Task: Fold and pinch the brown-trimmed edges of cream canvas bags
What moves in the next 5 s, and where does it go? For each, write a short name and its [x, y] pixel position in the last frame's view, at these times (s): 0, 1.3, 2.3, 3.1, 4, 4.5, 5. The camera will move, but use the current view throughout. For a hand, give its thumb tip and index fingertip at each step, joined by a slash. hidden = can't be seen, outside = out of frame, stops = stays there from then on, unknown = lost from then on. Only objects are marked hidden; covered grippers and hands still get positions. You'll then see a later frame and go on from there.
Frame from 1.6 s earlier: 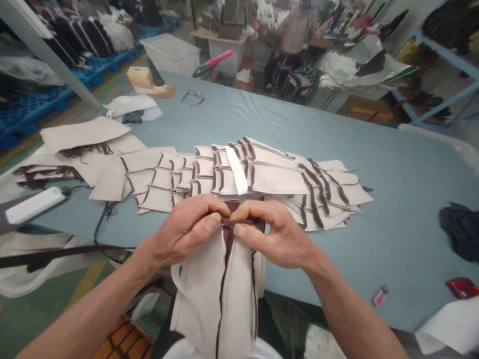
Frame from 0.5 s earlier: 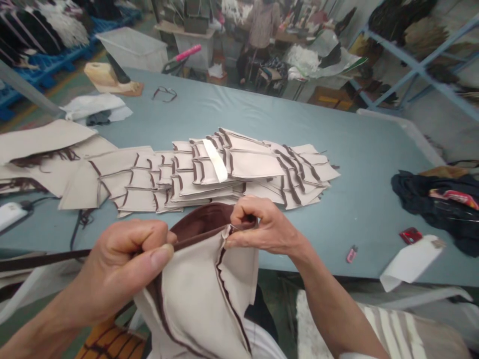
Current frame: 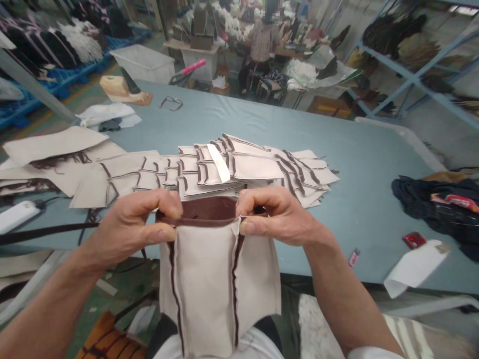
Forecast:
cream canvas bag with brown trim and lining: [216, 273] [243, 279] [231, 271] [233, 266] [242, 261] [245, 253] [239, 250]
left hand: [179, 229]/[170, 232] [224, 230]/[223, 241] [226, 240]/[214, 242] [216, 228]/[214, 234] [208, 224]/[204, 238] [207, 219]/[220, 220] [215, 215]/[213, 225]
right hand: [232, 234]/[242, 232] [238, 234]/[243, 244] [228, 235]/[232, 240] [231, 228]/[231, 233] [231, 222]/[231, 228] [231, 218]/[231, 221] [233, 215]/[227, 219]

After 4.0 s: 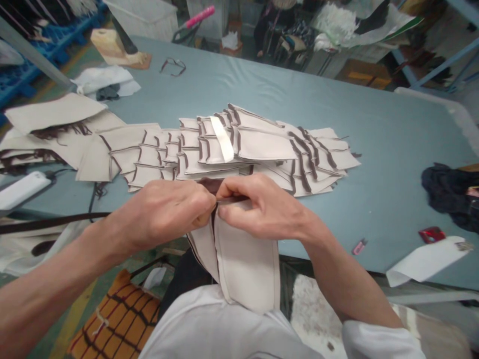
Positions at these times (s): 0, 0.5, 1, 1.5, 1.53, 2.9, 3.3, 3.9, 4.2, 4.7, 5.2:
cream canvas bag with brown trim and lining: [236, 251] [240, 244] [234, 239] [223, 226] [223, 225] [217, 204] [208, 200] [218, 195] [217, 202] [213, 197] [224, 200]
left hand: [201, 207]/[196, 222] [199, 203]/[214, 204] [208, 198]/[207, 209] [204, 184]/[203, 197] [203, 185]/[204, 197] [206, 211]/[163, 216] [180, 179]/[166, 197] [220, 188]/[208, 189] [210, 186]/[203, 194] [207, 166]/[201, 186] [215, 176]/[213, 193]
right hand: [226, 208]/[226, 214] [225, 204]/[226, 206] [230, 200]/[222, 203] [219, 194]/[215, 193] [219, 195]/[215, 194] [214, 196]/[230, 191] [225, 187]/[244, 182] [205, 185]/[230, 182] [206, 188]/[227, 186] [209, 178]/[224, 179] [220, 183]/[233, 183]

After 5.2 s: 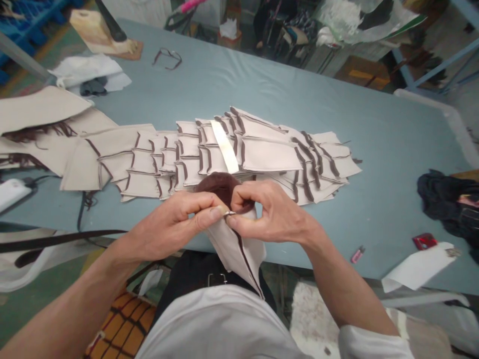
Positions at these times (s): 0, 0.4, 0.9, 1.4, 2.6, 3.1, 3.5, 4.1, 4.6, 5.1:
cream canvas bag with brown trim and lining: [237, 239] [231, 244] [222, 245] [219, 251] [220, 244] [211, 245] [215, 267] [215, 226] [215, 253] [214, 256]
left hand: [226, 213]/[224, 229] [221, 227]/[211, 235] [213, 223]/[210, 233] [206, 222]/[208, 229] [205, 218]/[214, 221] [209, 225]/[197, 239] [201, 244]/[188, 234] [209, 224]/[201, 236] [218, 244]/[195, 256] [213, 237]/[203, 255]
right hand: [231, 217]/[246, 217] [220, 226]/[230, 225] [224, 224]/[227, 224] [223, 228]/[226, 233] [232, 221]/[225, 226] [227, 229]/[226, 237] [213, 242]/[217, 251] [227, 222]/[223, 231] [224, 245]/[235, 247] [222, 241]/[231, 246]

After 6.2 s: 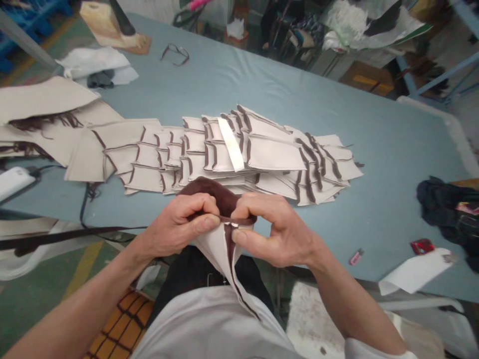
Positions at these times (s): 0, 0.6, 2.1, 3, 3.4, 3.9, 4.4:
cream canvas bag with brown trim and lining: [222, 241] [221, 238] [197, 212] [208, 202] [210, 202] [208, 203] [204, 205]
white strip of tape: [232, 145] [232, 145] [232, 145] [227, 139] [226, 137] [225, 136] [232, 134]
left hand: [223, 218]/[210, 229] [222, 218]/[220, 221] [204, 203]/[205, 200] [224, 160]/[222, 167] [228, 158]/[222, 162] [229, 160]/[226, 168] [224, 163]/[224, 169]
right hand: [233, 229]/[243, 238] [230, 218]/[231, 217] [239, 162]/[235, 164] [242, 157]/[241, 168] [238, 154]/[237, 163] [237, 151]/[235, 159] [242, 115]/[240, 122]

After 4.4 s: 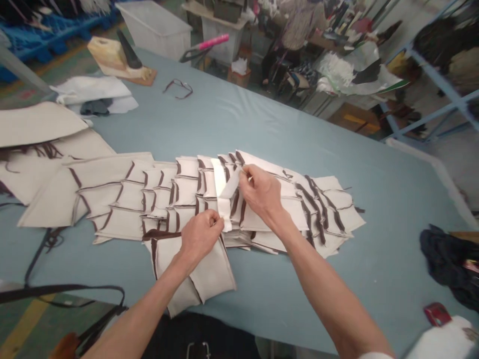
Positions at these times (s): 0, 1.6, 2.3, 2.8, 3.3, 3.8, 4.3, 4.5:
cream canvas bag with brown trim and lining: [193, 271] [193, 271] [210, 318] outside outside outside outside outside
white strip of tape: [230, 185] hidden [225, 269] [234, 311] [211, 351] outside outside outside
left hand: [219, 220]/[218, 228] [216, 225]/[212, 222] [251, 339]/[249, 309] [228, 349]/[233, 310] outside outside outside outside

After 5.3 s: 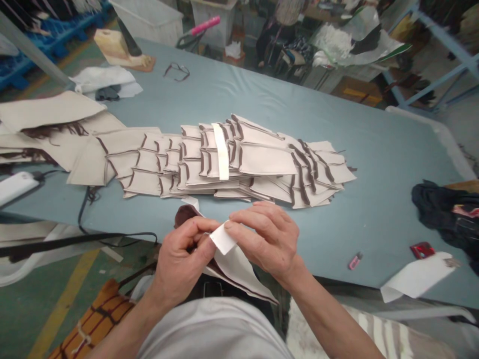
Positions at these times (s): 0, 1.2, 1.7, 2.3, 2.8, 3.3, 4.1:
cream canvas bag with brown trim and lining: [225, 259] [206, 240] [209, 224] [220, 218] [213, 224] [215, 226] [210, 226]
white strip of tape: [223, 238] [221, 227] [232, 192] [233, 199] [217, 208] stops
left hand: [221, 234]/[223, 237] [195, 251]/[190, 260] [198, 210]/[197, 222] [205, 194]/[216, 204] [207, 202]/[223, 209] [206, 204]/[221, 213] [200, 199]/[208, 217]
right hand: [235, 233]/[221, 232] [222, 215]/[220, 231] [237, 184]/[235, 202] [230, 191]/[236, 202] [222, 199]/[228, 211] stops

